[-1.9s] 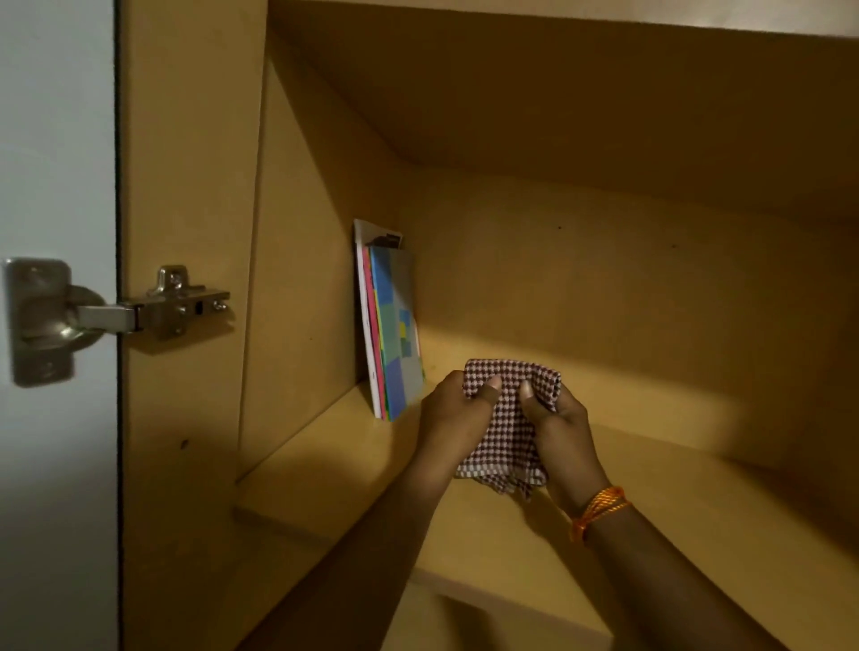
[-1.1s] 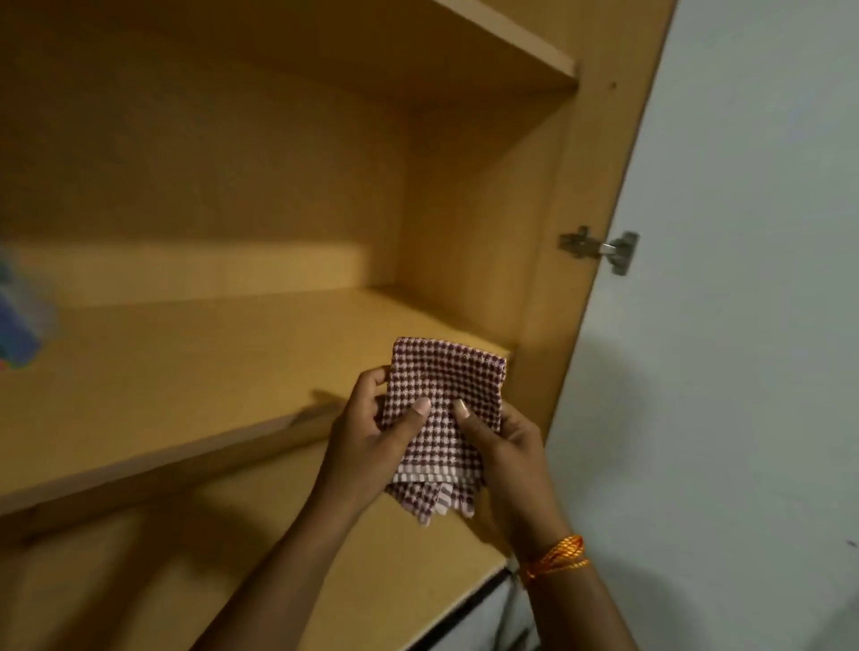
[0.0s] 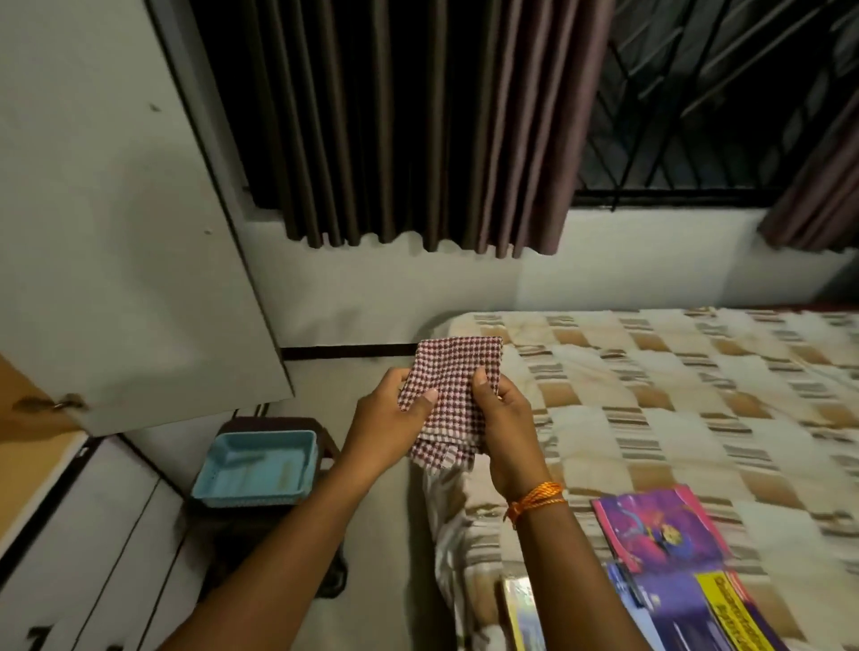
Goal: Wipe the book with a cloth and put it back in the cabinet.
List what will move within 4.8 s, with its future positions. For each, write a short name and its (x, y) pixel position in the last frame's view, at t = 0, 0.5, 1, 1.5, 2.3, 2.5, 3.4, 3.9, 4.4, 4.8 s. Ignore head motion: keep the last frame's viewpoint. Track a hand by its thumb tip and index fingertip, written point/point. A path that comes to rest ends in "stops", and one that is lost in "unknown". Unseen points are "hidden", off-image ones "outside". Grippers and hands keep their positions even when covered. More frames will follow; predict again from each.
red and white checkered cloth: (454, 399) (591, 441) (695, 543) (674, 552) (654, 544) (653, 546) (727, 538) (608, 484) (386, 508) (165, 586)
pink and purple cartoon book: (659, 530) (659, 530) (659, 530) (659, 530) (665, 524) (668, 522) (666, 470) (536, 446) (285, 523) outside
left hand: (433, 385)/(421, 371) (564, 427)/(564, 408) (645, 497)/(649, 482) (634, 516)/(636, 505) (637, 512)/(633, 495) (642, 515)/(641, 498) (639, 484)/(620, 459) (516, 484)/(493, 463) (270, 557)/(249, 519) outside
right hand: (477, 370)/(463, 369) (588, 445)/(593, 433) (696, 555)/(713, 517) (680, 544)/(679, 539) (661, 544)/(660, 531) (658, 546)/(656, 535) (733, 533)/(732, 527) (606, 488)/(609, 468) (388, 514)/(382, 487) (182, 567)/(166, 530)

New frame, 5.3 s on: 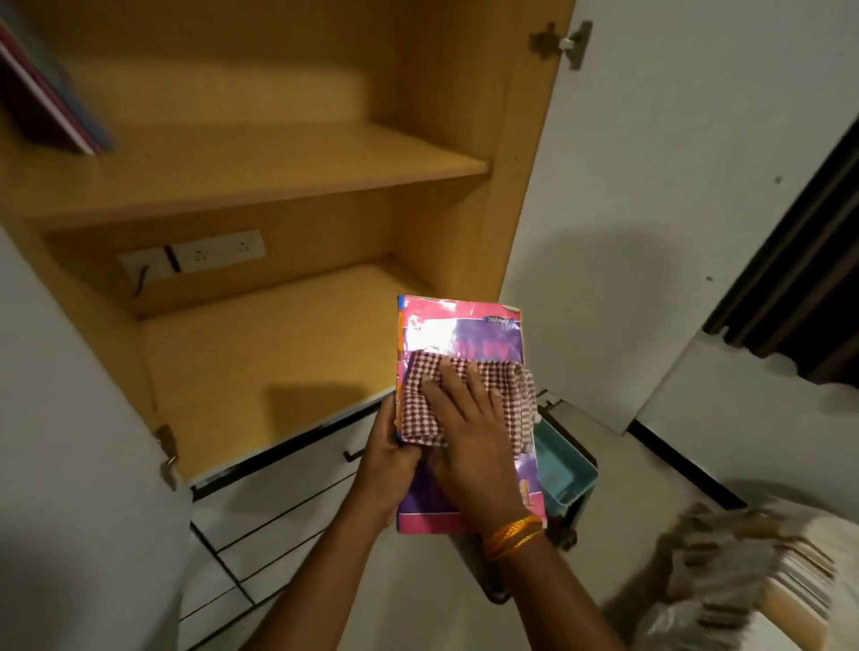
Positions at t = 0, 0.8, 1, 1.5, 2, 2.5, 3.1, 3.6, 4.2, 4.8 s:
red and white checkered cloth: (466, 397) (403, 367) (431, 344) (402, 354) (436, 353) (385, 407) (453, 374) (480, 409) (424, 388) (431, 379)
pink and purple cartoon book: (466, 413) (406, 396) (398, 393) (403, 398) (392, 393) (381, 362) (368, 367) (379, 373) (387, 316) (381, 373)
left hand: (434, 436)/(423, 385) (384, 418)/(367, 368) (385, 412)/(369, 374) (385, 416)/(370, 370) (382, 409)/(362, 373) (326, 403)/(361, 406) (359, 378)/(344, 350) (360, 375)/(345, 352) (408, 351)/(408, 332) (352, 356)/(383, 362)
right hand: (433, 436)/(426, 382) (386, 412)/(354, 354) (434, 382)/(420, 329) (383, 405)/(342, 346) (436, 388)/(427, 340) (347, 462)/(325, 397) (451, 397)/(447, 360) (429, 405)/(439, 387) (410, 398)/(414, 353) (431, 383)/(422, 362)

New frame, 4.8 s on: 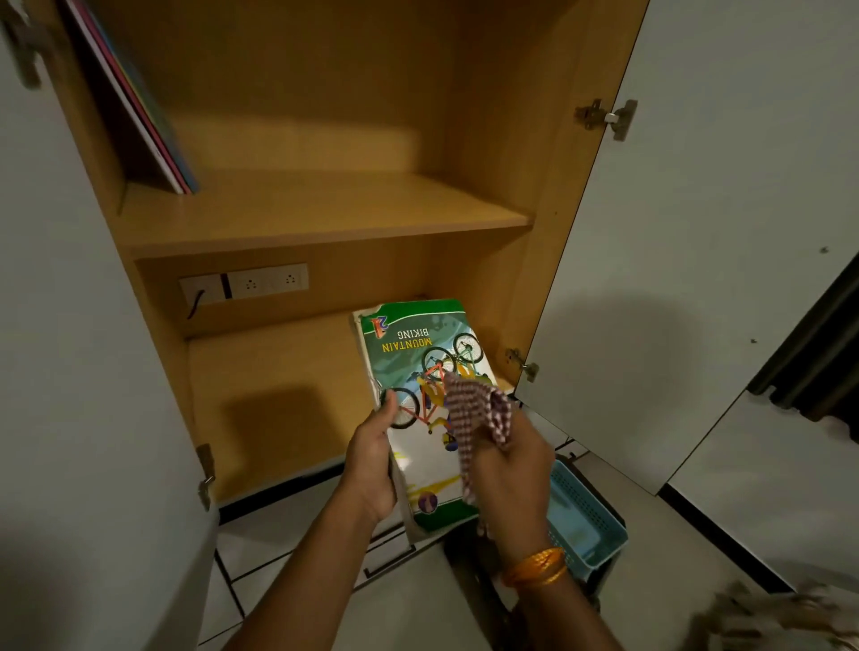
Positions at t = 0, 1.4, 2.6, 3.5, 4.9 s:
red and white checkered cloth: (476, 419) (441, 403) (459, 408) (488, 417) (467, 252)
pink and purple cartoon book: (429, 409) (414, 425) (419, 428) (429, 423) (392, 226)
left hand: (399, 390)/(424, 398) (376, 400)/(413, 395) (375, 408)/(413, 400) (380, 413)/(415, 400) (353, 264)/(348, 239)
right hand: (477, 423)/(469, 401) (427, 438)/(409, 387) (458, 435)/(456, 384) (480, 429)/(481, 401) (434, 250)/(436, 245)

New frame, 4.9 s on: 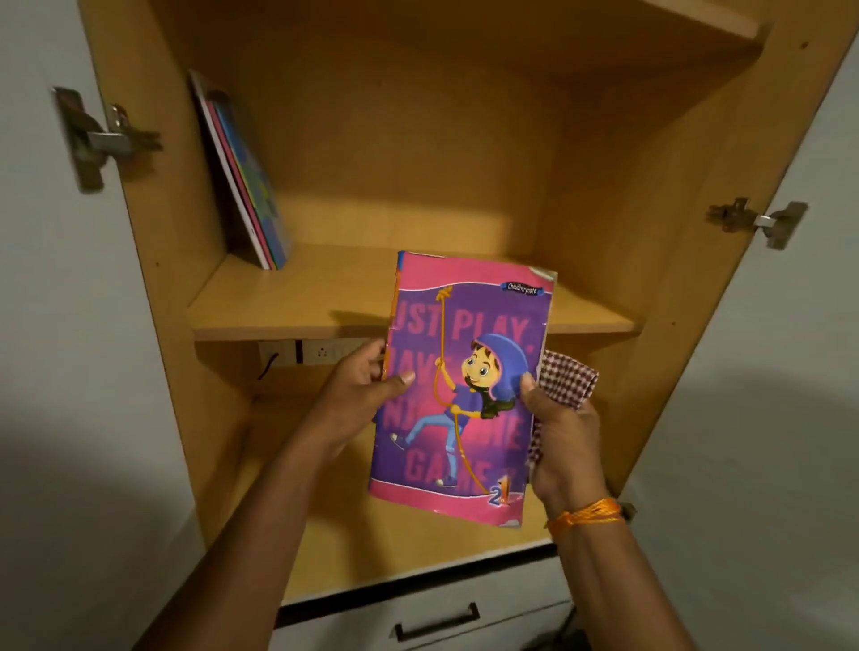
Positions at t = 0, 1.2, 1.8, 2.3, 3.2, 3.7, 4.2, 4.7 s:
red and white checkered cloth: (564, 389) (363, 228) (312, 224) (293, 224) (337, 217) (401, 226) (503, 284) (688, 430)
pink and purple cartoon book: (462, 387) (358, 171) (308, 177) (280, 178) (285, 182) (285, 182) (285, 182) hidden
left hand: (417, 382)/(416, 352) (349, 189)/(338, 171) (303, 202)/(298, 181) (284, 197)/(265, 179) (328, 199)/(314, 205) (381, 198)/(380, 207) (489, 263)/(481, 261) (667, 387)/(666, 372)
right hand: (519, 383)/(522, 371) (359, 200)/(346, 194) (307, 202)/(297, 199) (278, 204)/(269, 205) (341, 187)/(329, 188) (411, 208)/(399, 220) (517, 291)/(513, 281) (724, 435)/(707, 423)

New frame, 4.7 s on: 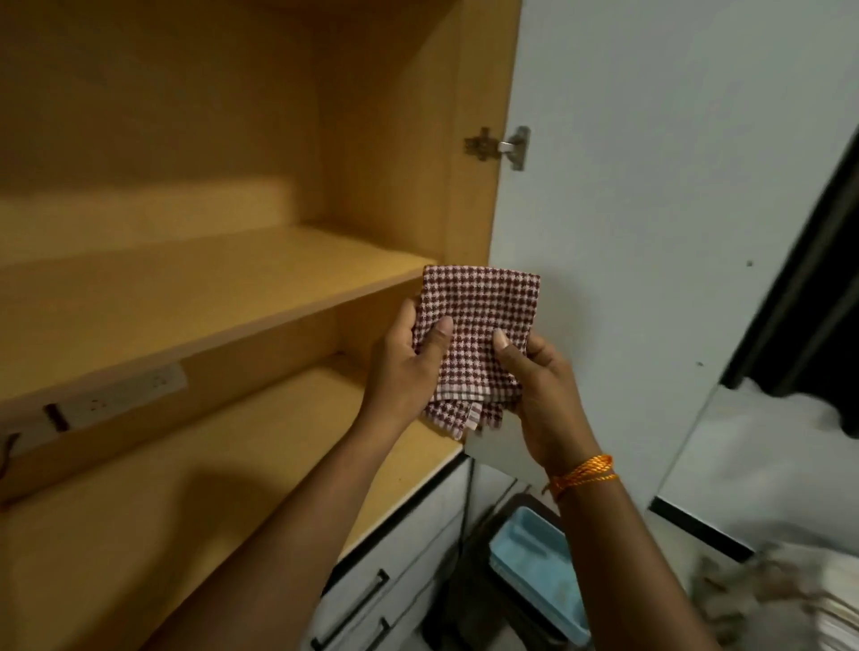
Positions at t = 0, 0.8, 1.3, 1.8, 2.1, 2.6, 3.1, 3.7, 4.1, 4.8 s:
red and white checkered cloth: (474, 344) outside outside outside outside outside outside hidden hidden outside
left hand: (448, 313)/(445, 299) outside outside outside outside outside outside outside outside outside
right hand: (498, 337)/(486, 332) outside outside outside outside outside outside outside unknown

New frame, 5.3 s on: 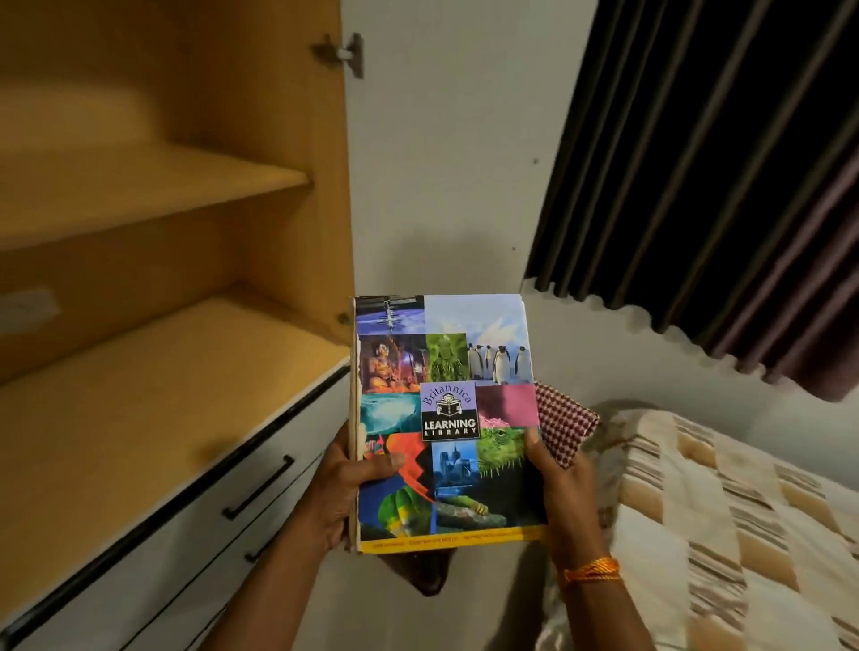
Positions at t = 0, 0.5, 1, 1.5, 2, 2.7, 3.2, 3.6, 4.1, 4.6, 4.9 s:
red and white checkered cloth: (564, 425) (446, 356) (250, 364) (149, 319) (261, 272) (280, 334) (180, 429) (303, 372) (231, 497) (69, 382) (59, 417)
Britannica Learning Library book: (448, 421) (327, 394) (288, 384) (280, 391) (271, 397) (263, 388) (247, 389) (234, 389) (226, 385) (229, 389) (229, 393)
left hand: (410, 470)/(403, 430) (270, 446)/(255, 401) (260, 447)/(224, 402) (238, 451)/(206, 411) (220, 456)/(177, 419) (214, 444)/(164, 429) unknown
right hand: (528, 436)/(521, 425) (439, 364)/(435, 359) (233, 421)/(222, 355) (126, 384)/(81, 315) (252, 304)/(254, 263) (295, 371)/(265, 331) (188, 489)/(123, 450) (321, 414)/(287, 368) (221, 577)/(179, 521) (118, 407)/(51, 364) (94, 499)/(38, 489)

